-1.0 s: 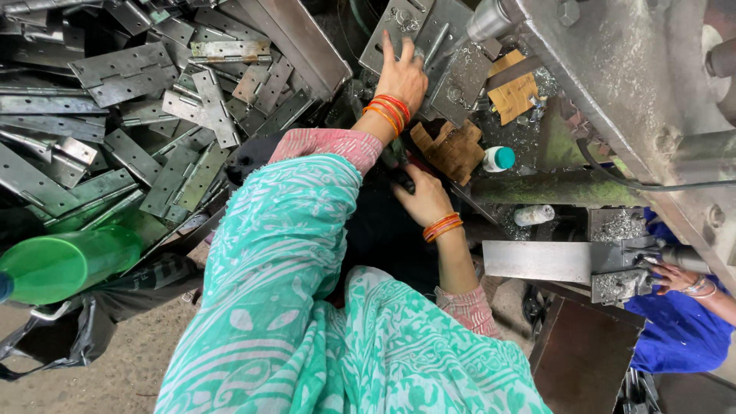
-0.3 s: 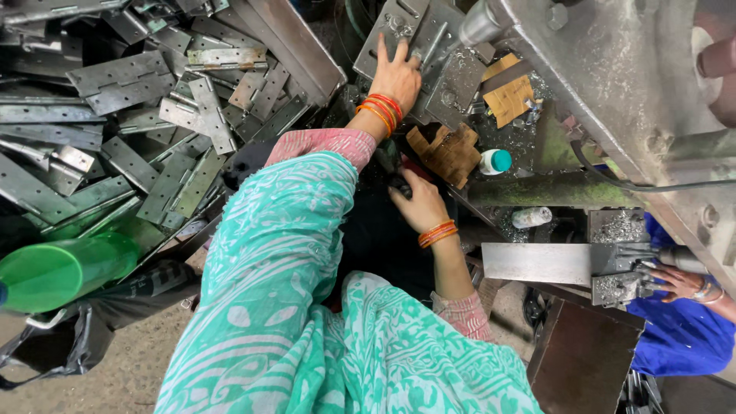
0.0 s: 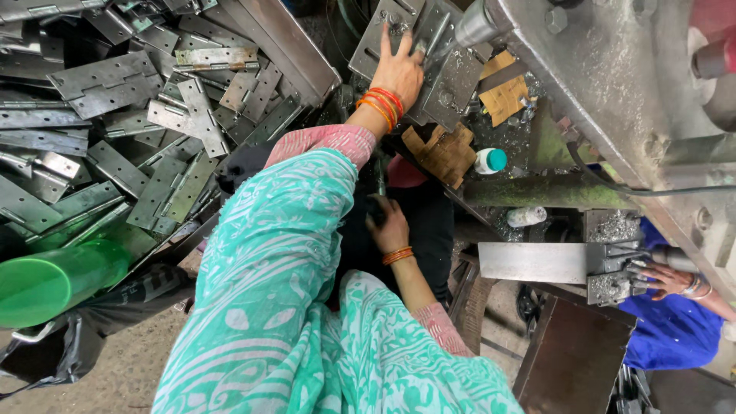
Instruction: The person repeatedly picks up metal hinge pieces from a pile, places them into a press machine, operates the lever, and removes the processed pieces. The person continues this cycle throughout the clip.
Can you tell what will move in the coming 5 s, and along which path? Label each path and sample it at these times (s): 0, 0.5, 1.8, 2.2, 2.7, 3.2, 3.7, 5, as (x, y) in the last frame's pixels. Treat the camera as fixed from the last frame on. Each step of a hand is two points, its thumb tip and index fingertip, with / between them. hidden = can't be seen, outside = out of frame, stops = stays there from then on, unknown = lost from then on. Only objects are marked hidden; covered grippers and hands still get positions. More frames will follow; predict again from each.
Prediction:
steel butt hinge: (435, 39) (429, 35) (415, 76) (428, 87) (416, 87) (422, 70) (419, 65) (424, 51)
machine lever with black handle: (376, 209) (393, 187) (398, 180) (416, 204) (416, 204) (404, 184) (386, 202) (375, 208)
left hand: (417, 80)/(413, 73) (414, 71)/(404, 64) (401, 111)/(399, 103) (412, 73)/(413, 62) (401, 93)/(403, 64) (398, 102)/(401, 91) (399, 101)/(399, 88) (408, 82)/(404, 74)
right hand: (367, 218)/(372, 195) (387, 196)/(395, 175) (390, 184)/(401, 163) (442, 136)/(447, 124) (421, 132)/(429, 116) (397, 192)/(408, 162) (380, 208)/(391, 184) (369, 213)/(375, 191)

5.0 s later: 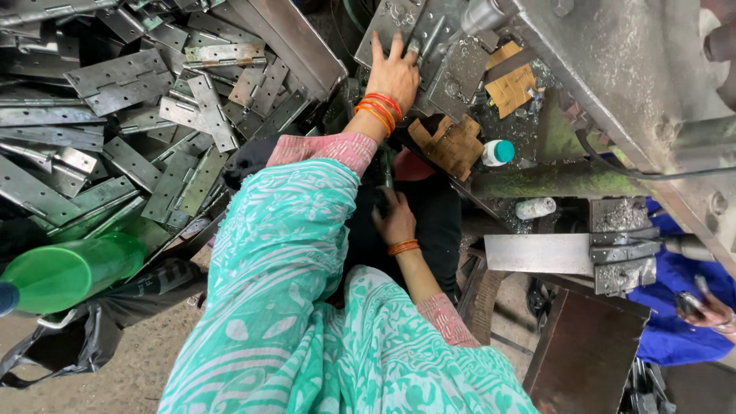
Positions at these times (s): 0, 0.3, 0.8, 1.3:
steel butt hinge: (430, 44) (436, 37) (441, 31) (442, 19)
machine lever with black handle: (381, 204) (396, 186) (379, 200) (400, 176)
left hand: (414, 76)/(411, 68) (416, 73)/(411, 66) (421, 66)/(418, 57) (425, 60)/(413, 56)
right hand: (374, 209)/(381, 186) (388, 195)/(397, 173) (373, 203)/(378, 183) (393, 188)/(403, 165)

